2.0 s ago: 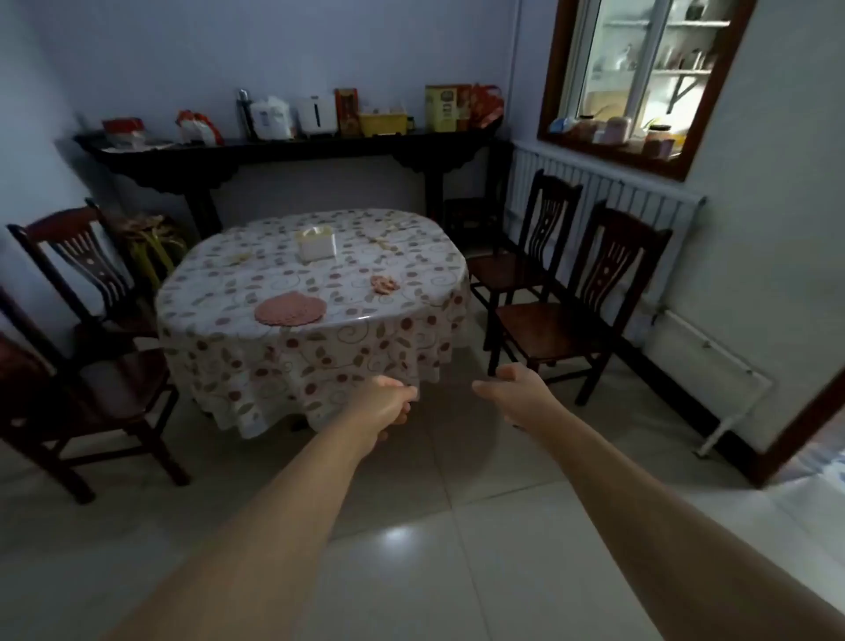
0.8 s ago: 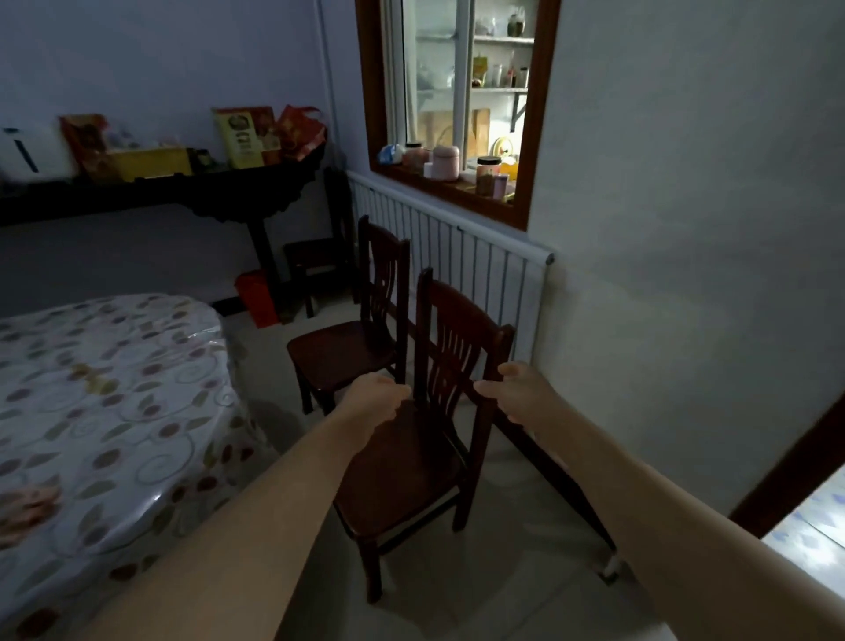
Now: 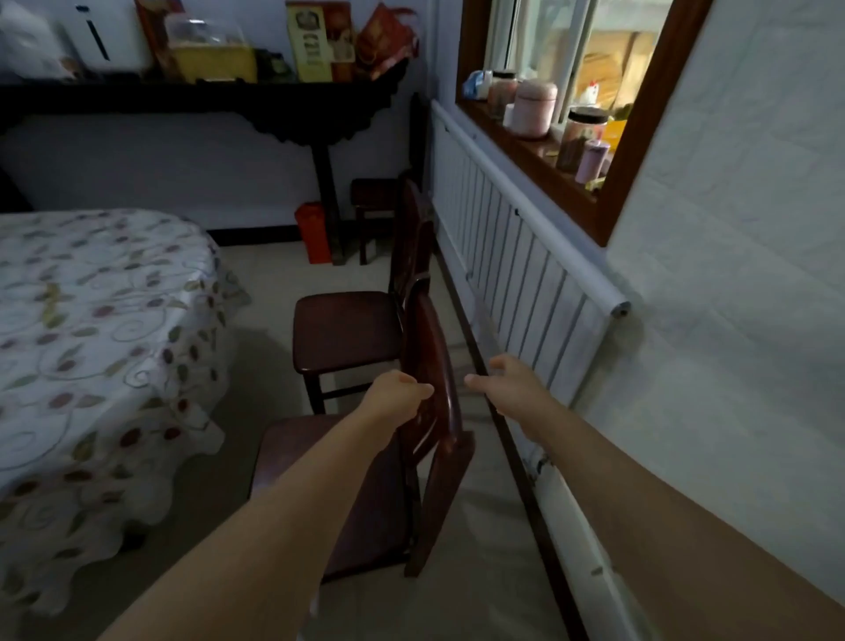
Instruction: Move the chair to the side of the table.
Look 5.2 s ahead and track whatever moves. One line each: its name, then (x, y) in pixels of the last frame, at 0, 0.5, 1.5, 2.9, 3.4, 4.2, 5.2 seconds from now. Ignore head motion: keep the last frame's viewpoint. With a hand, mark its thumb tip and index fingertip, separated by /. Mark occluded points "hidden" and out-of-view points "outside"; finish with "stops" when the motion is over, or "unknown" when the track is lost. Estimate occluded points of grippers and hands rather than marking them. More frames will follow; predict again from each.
dark wooden chair: (403, 476) (409, 471) (307, 438) (164, 411) (171, 407) (162, 392) (161, 374)
left hand: (429, 387)/(423, 396) (464, 382)/(445, 388) (251, 362)/(237, 347) (104, 357)/(77, 347) (123, 377)/(91, 358) (109, 354)/(74, 342) (355, 222)/(333, 215)
right hand: (462, 375)/(487, 360) (447, 346)/(434, 336) (272, 333)/(236, 310) (126, 323)/(103, 318) (156, 324)/(125, 317) (145, 321)/(109, 309) (365, 217)/(351, 195)

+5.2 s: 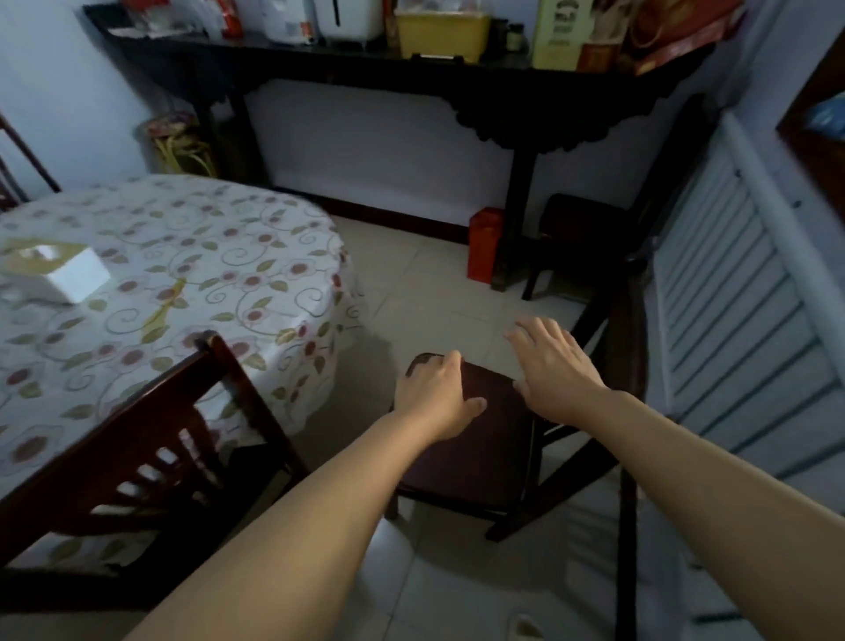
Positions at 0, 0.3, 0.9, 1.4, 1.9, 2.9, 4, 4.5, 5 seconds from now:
dark wooden chair: (528, 443) (528, 443) (512, 410) (459, 393) (389, 359) (338, 346) (339, 340) (339, 338) (350, 325)
left hand: (487, 396)/(459, 355) (604, 364)/(574, 339) (620, 384)/(606, 357) (470, 321)/(469, 303) (346, 276)/(332, 258) (315, 287)/(305, 275) (311, 301)/(300, 283) (313, 304)/(302, 285) (319, 288)/(312, 275)
right hand: (514, 379)/(505, 327) (634, 346)/(610, 305) (617, 351)/(603, 314) (497, 297)/(483, 277) (384, 261)/(371, 232) (355, 266)/(337, 244) (353, 248)/(343, 240) (355, 250)/(344, 241) (372, 247)/(357, 237)

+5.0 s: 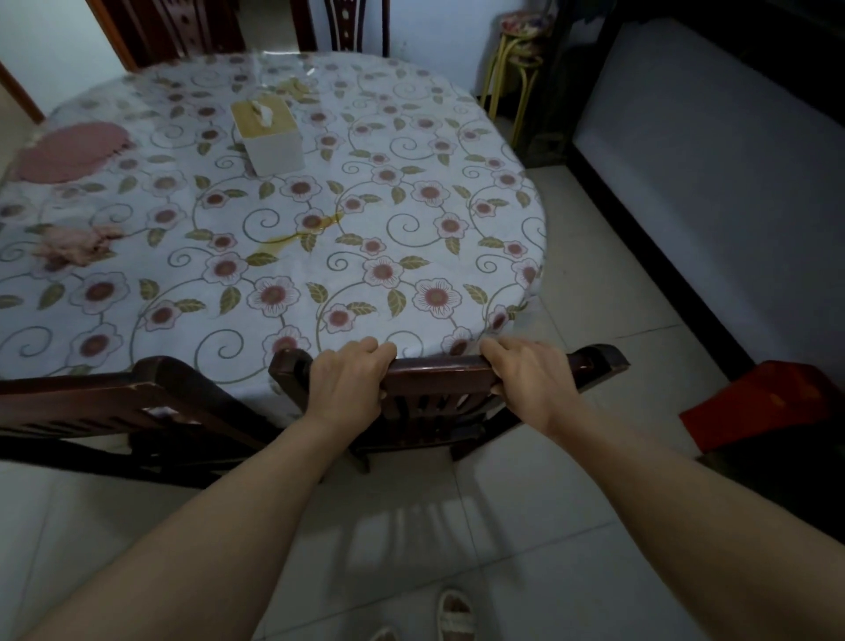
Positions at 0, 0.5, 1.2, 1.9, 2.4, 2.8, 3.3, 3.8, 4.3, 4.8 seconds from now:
dark wooden chair: (436, 403) (416, 375) (425, 381) (459, 379) stops
left hand: (374, 390)/(378, 368) (360, 362)/(360, 340) (372, 361)/(370, 341) (523, 295)/(498, 253) (656, 214)/(625, 172) (649, 122)/(619, 95) (624, 15)/outside outside outside outside
right hand: (504, 391)/(493, 362) (477, 351)/(470, 331) (484, 343)/(478, 324) (578, 322)/(590, 258) (735, 224)/(737, 176) (705, 126)/(709, 81) (645, 23)/outside outside outside outside

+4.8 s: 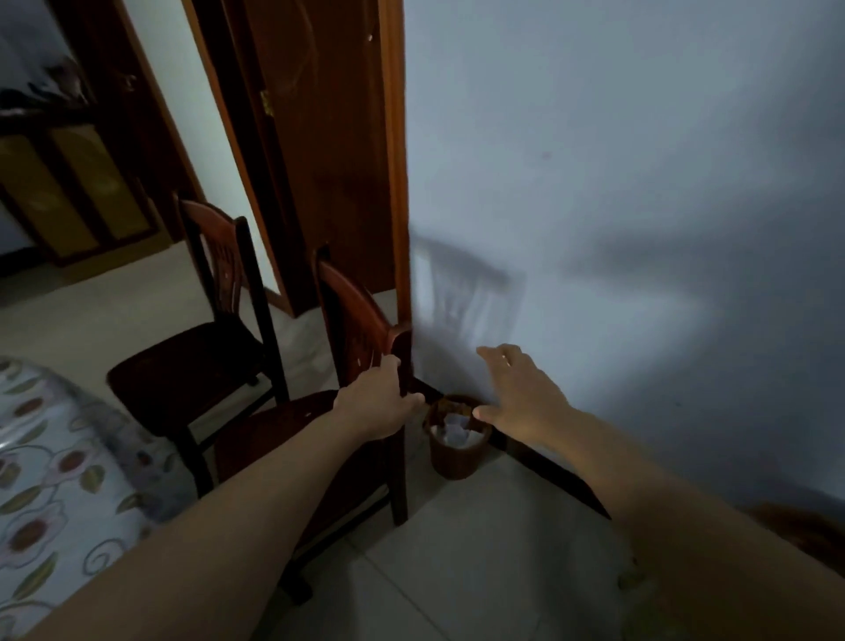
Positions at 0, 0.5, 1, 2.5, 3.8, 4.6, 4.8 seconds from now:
dark wooden chair: (337, 430) (350, 393) (340, 404) (203, 463) (173, 548) stops
left hand: (422, 393)/(397, 357) (388, 298)/(368, 299) (375, 317)/(355, 306) (123, 392)/(78, 402) (141, 507)/(100, 508) (136, 500)/(104, 502) (125, 502)/(93, 506)
right hand: (472, 405)/(478, 342) (433, 296)/(421, 271) (379, 293)/(350, 276) (118, 354)/(77, 344) (111, 423)/(89, 431) (106, 427)/(92, 431) (104, 423)/(90, 430)

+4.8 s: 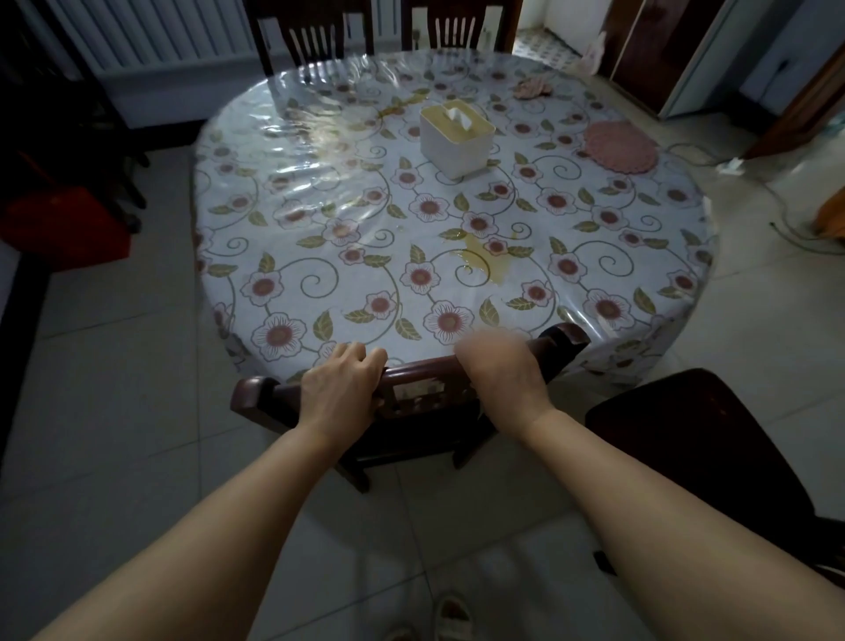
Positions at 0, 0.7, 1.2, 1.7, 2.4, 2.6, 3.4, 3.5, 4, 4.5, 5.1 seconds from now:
dark wooden chair with stickers: (720, 476) (720, 476) (720, 476) (727, 500) (730, 479) (721, 472) (707, 374) (702, 371) (646, 345) (620, 365) (633, 362)
left hand: (374, 392)/(373, 367) (583, 460)/(582, 375) outside outside outside outside outside outside (777, 257)/(780, 238) (695, 333)/(709, 313) (671, 348)/(688, 324)
right hand: (488, 375)/(473, 362) (629, 470)/(661, 378) outside outside outside outside outside outside (835, 254)/(844, 214) (773, 316)/(765, 284) (770, 316)/(765, 294)

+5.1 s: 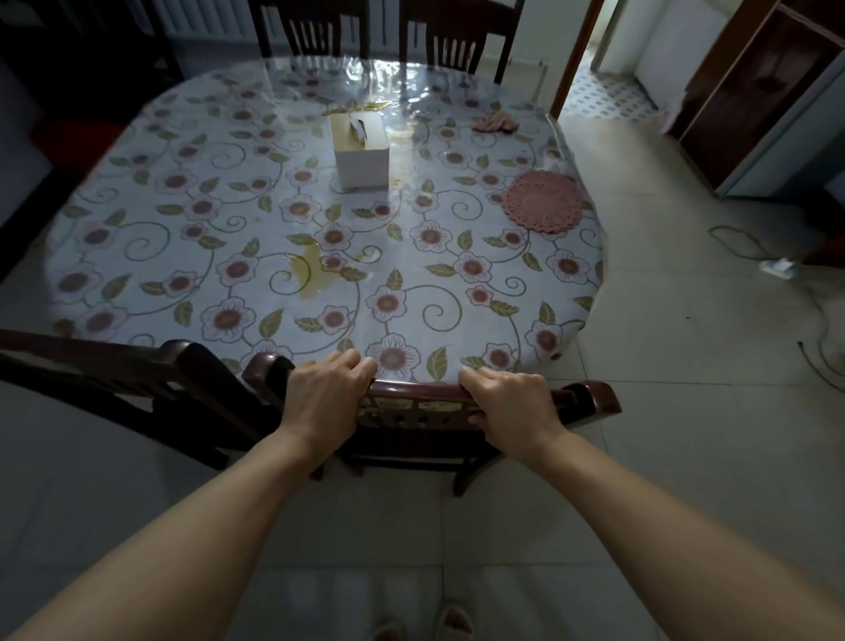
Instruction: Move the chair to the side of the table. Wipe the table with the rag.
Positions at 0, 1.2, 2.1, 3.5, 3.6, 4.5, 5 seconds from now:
dark wooden chair with stickers: (416, 426) (434, 415) (445, 425) (445, 425) (445, 425) (445, 425) hidden
left hand: (338, 412)/(355, 392) (369, 381)/(390, 362) (482, 371)/(457, 315) (698, 156)/(651, 126) (684, 147)/(638, 119) (596, 117)/(556, 113) (539, 105)/(507, 103)
right hand: (483, 418)/(474, 389) (509, 410)/(493, 383) (535, 395)/(558, 317) (724, 163)/(712, 110) (712, 151)/(697, 104) (609, 112)/(579, 80) (543, 105)/(518, 93)

